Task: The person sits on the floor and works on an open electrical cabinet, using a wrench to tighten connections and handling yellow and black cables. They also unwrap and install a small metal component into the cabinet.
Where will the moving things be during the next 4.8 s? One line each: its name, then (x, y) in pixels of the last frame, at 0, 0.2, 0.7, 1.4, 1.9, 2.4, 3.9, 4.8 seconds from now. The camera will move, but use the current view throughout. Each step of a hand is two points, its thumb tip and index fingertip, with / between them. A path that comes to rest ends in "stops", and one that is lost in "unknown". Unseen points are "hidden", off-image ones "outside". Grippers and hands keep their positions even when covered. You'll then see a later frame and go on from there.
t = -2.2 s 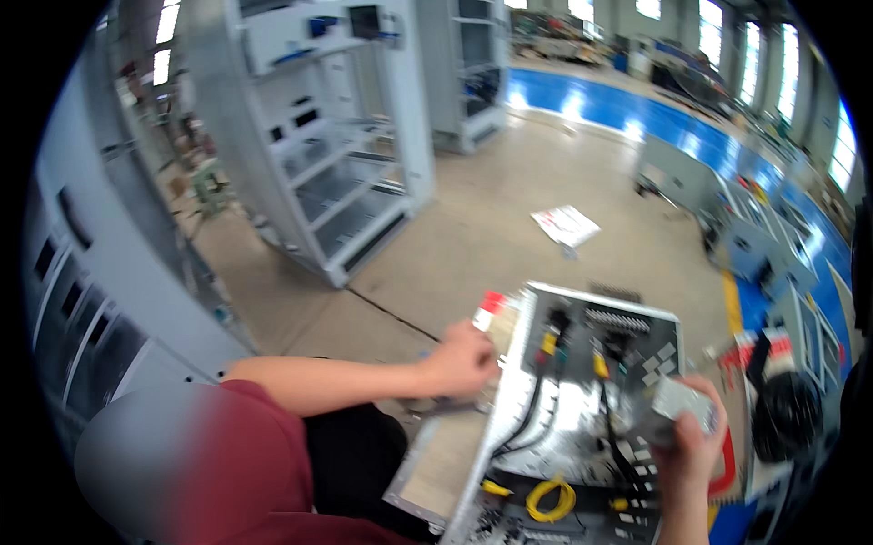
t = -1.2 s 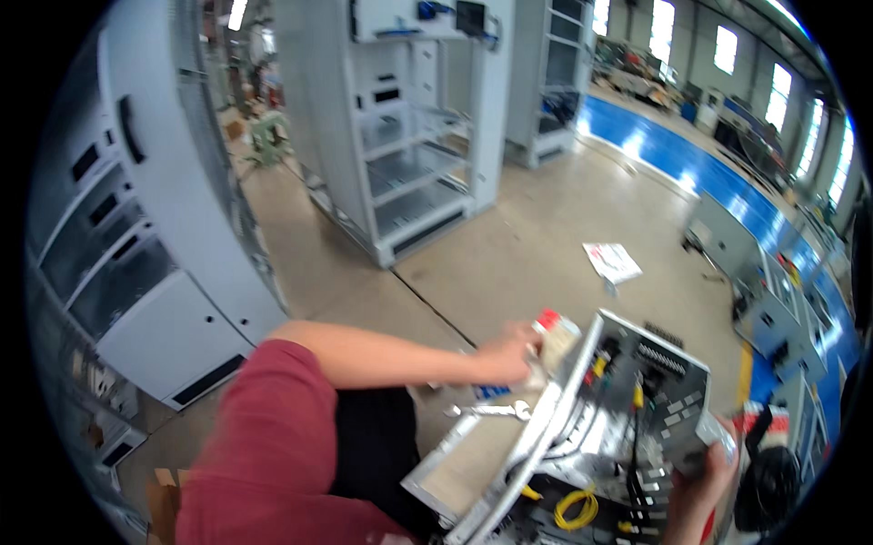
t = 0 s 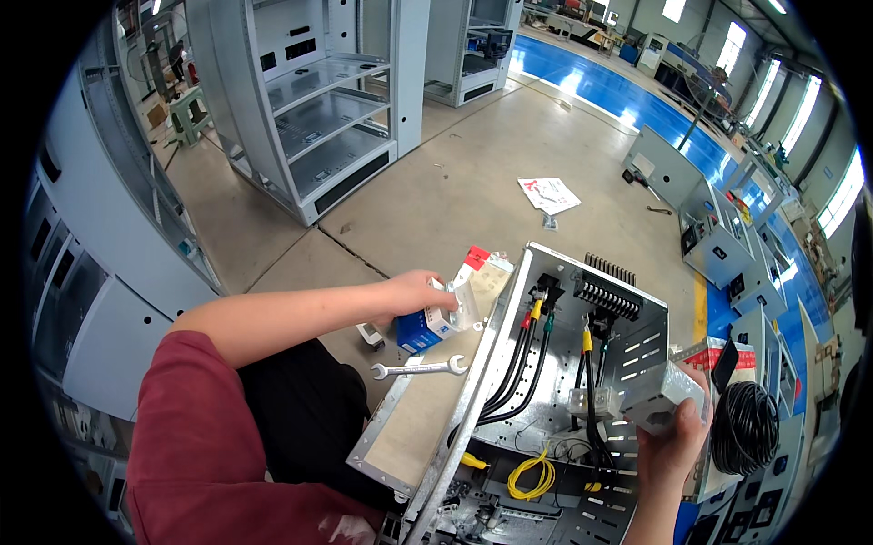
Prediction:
grey square current transformer: (663, 398) (665, 398) (664, 397) (661, 396) (641, 385) (633, 394) (635, 388) (653, 392)
small blue and white carton: (423, 327) (429, 308) (418, 278) (342, 293) stops
clear plastic wrapper: (668, 392) (670, 393) (670, 391) (668, 391) (642, 381) (636, 392) (635, 388) (653, 390)
left hand: (455, 305)/(449, 301) (444, 278)/(452, 272) (406, 242)/(415, 228) (426, 207)/(432, 204) (619, 419)/(630, 366) (618, 430)/(618, 389) (610, 395)/(602, 375) (615, 357)/(602, 371)
right hand: (692, 401)/(670, 374) (692, 402)/(671, 375) (694, 401)/(674, 374) (687, 401)/(668, 368) (630, 403)/(650, 370) (620, 406)/(641, 377) (626, 407)/(655, 371) (661, 417)/(678, 370)

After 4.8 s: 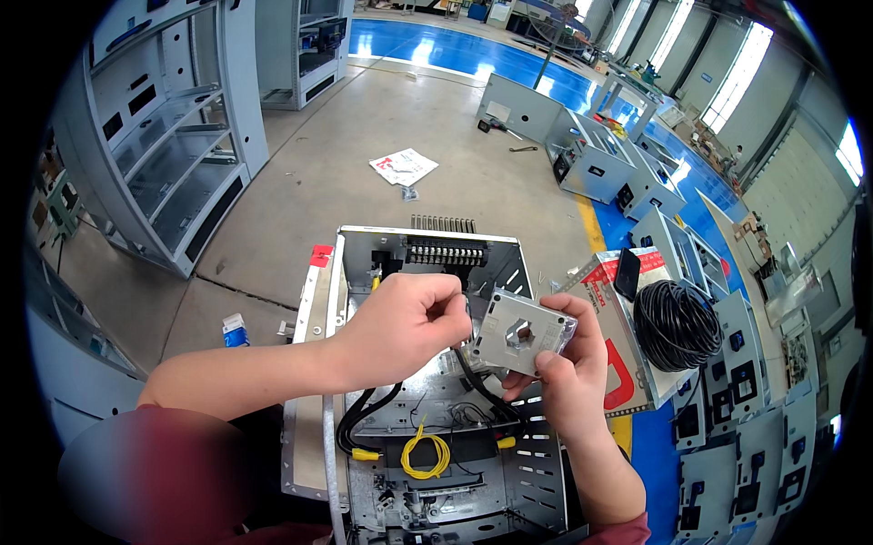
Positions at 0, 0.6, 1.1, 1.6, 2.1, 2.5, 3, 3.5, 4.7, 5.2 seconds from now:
grey square current transformer: (521, 334) (517, 338) (530, 357) (523, 355) (517, 364) (509, 372) (548, 349) (541, 352) (512, 455) (495, 380)
clear plastic wrapper: (518, 332) (517, 336) (530, 354) (526, 352) (520, 361) (511, 368) (550, 346) (544, 349) (512, 455) (498, 379)
left hand: (459, 312)/(452, 330) (492, 320)/(464, 340) (463, 341)/(439, 347) (401, 294)/(381, 275) (227, 308)/(227, 283) (226, 295)/(226, 274) (206, 305)/(201, 294) (199, 244)/(198, 237) (433, 475)/(411, 465) (479, 347)/(472, 355)
right hand: (539, 357)/(543, 303) (536, 359)/(536, 306) (564, 360)/(542, 310) (560, 364)/(542, 309) (553, 371)/(534, 318) (543, 375)/(521, 324) (582, 351)/(566, 299) (578, 329)/(555, 304) (494, 422)/(481, 414) (525, 379)/(513, 347)

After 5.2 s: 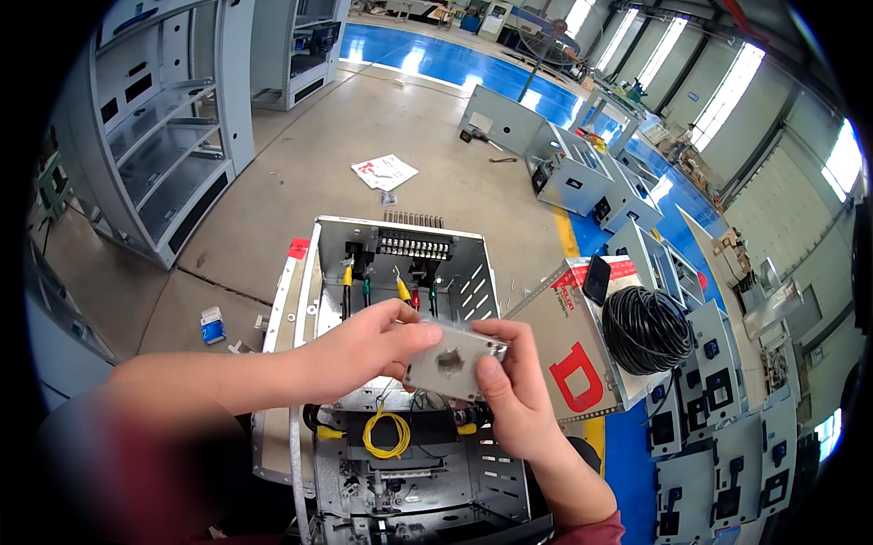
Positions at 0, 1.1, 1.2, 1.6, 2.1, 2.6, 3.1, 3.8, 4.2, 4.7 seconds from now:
grey square current transformer: (454, 361) (446, 375) (447, 380) (467, 401) (445, 379) (446, 379) (447, 438) outside outside outside
clear plastic wrapper: (457, 360) (449, 373) (451, 376) (470, 397) (455, 367) (454, 365) (456, 428) outside outside outside
left hand: (438, 327)/(434, 340) (453, 338)/(445, 384) (452, 346)/(445, 392) (464, 375)/(467, 410) (448, 378)/(447, 375) (444, 392)/(444, 372) (442, 446)/(436, 430) outside outside outside
right hand: (481, 359)/(472, 331) (460, 387)/(456, 380) (457, 396)/(459, 389) (458, 433)/(485, 432) (475, 393)/(501, 387) (459, 414)/(460, 401) (489, 500)/(477, 493) outside outside outside

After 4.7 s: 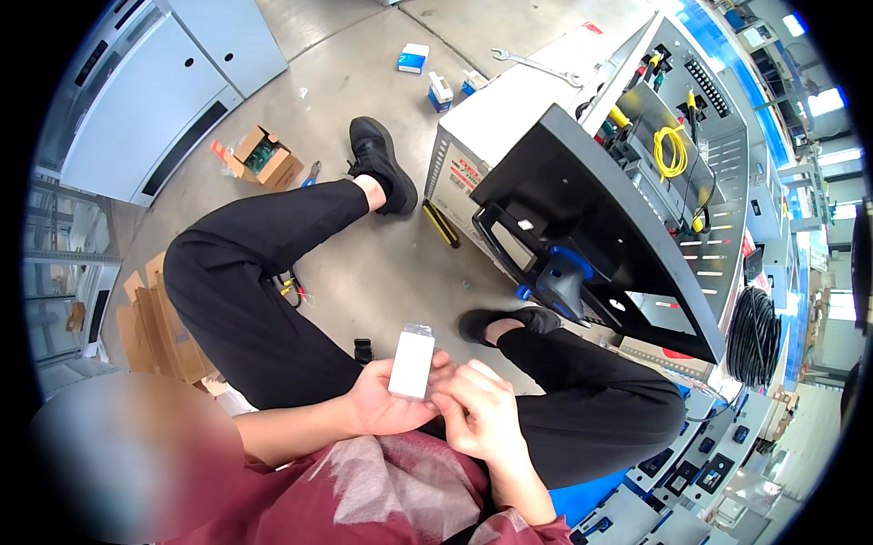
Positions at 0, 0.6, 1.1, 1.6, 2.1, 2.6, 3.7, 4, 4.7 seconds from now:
grey square current transformer: (412, 362) (392, 379) (422, 398) (366, 346) (374, 391) (390, 388) (458, 355) (469, 355) (477, 384)
clear plastic wrapper: (431, 384) (447, 384) (478, 384) (557, 368) (461, 367) hidden hidden hidden hidden
left hand: (411, 356)/(442, 363) (393, 369)/(466, 365) (420, 391)/(442, 375) (359, 326)/(406, 332) (365, 381)/(447, 346) (384, 377)/(460, 358) (441, 359)/(463, 328) (458, 347)/(477, 321) (478, 385)/(491, 360)
right hand: (438, 395)/(438, 391) (474, 372)/(476, 375) (540, 380)/(526, 382) (577, 369)/(556, 367) (455, 372)/(448, 346) (414, 353)/(409, 343) (418, 281)/(416, 287) (407, 280)/(414, 288) (438, 310)/(433, 305)

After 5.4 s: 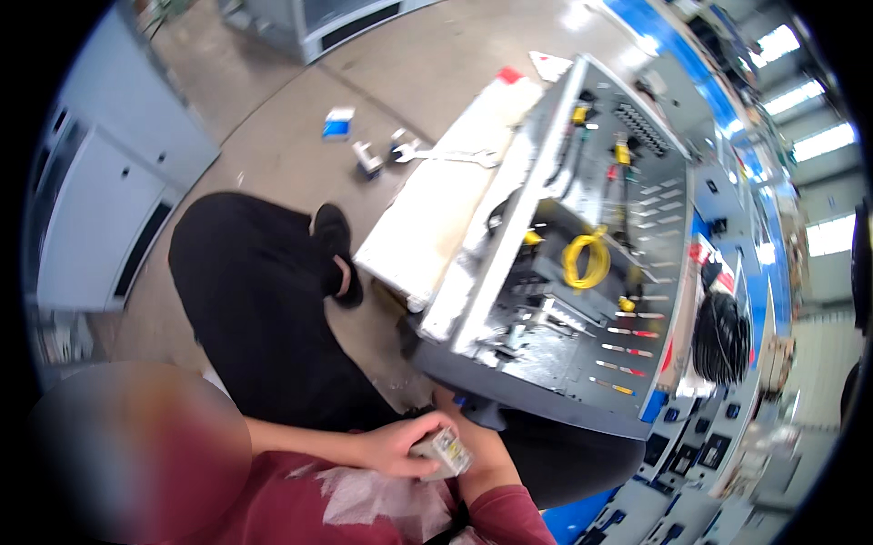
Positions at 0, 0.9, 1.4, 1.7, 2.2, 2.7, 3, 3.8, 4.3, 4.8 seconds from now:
grey square current transformer: (441, 455) (614, 154) (642, 127) (639, 136) (642, 107) (641, 101) (649, 137) (615, 181) (616, 173) (625, 184)
black cable with yellow sleeve: (623, 193) (623, 193) (623, 193) (629, 209) (640, 184) (651, 175) (645, 186) (637, 194) (637, 196) (601, 206)
left hand: (437, 469)/(455, 440) (594, 155)/(619, 108) (627, 134)/(645, 103) (626, 147)/(649, 128) (648, 76)/(652, 95) (644, 70)/(641, 79) (645, 133)/(651, 114) (616, 177)/(634, 140) (618, 140)/(612, 165) (609, 169)/(585, 172)
right hand: (407, 353)/(414, 352) (664, 400)/(650, 371) (629, 192)/(631, 198) (616, 192)/(629, 209) (622, 189)/(627, 211) (630, 187)/(639, 202) (629, 175)/(625, 199) (617, 209)/(622, 221) (620, 202)/(626, 222) (609, 219)/(634, 199)

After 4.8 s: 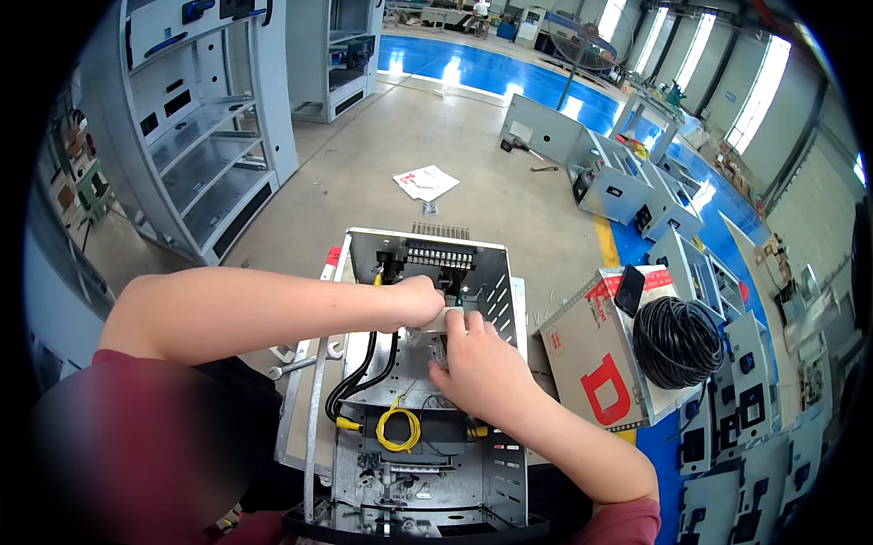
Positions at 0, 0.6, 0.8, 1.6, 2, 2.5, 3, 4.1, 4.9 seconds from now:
grey square current transformer: (445, 320) (440, 320) (441, 320) (457, 315) (468, 316) (475, 323) (461, 325) (455, 334) (469, 376)
black cable with yellow sleeve: (443, 343) (439, 340) (441, 340) (471, 354) (483, 354) (470, 353) (465, 354) (459, 358) (469, 331)
left hand: (444, 301)/(432, 309) (445, 291)/(441, 306) (447, 291)/(444, 308) (461, 282)/(451, 295) (463, 302)/(457, 305) (468, 275)/(473, 295) (461, 286)/(462, 301) (471, 298)/(467, 307) (446, 363)/(458, 339)
right hand: (441, 361)/(462, 327) (442, 359)/(458, 330) (447, 359)/(460, 331) (491, 350)/(490, 340) (492, 366)/(486, 341) (493, 367)/(486, 347) (482, 366)/(473, 345) (480, 353)/(466, 306) (494, 386)/(474, 358)

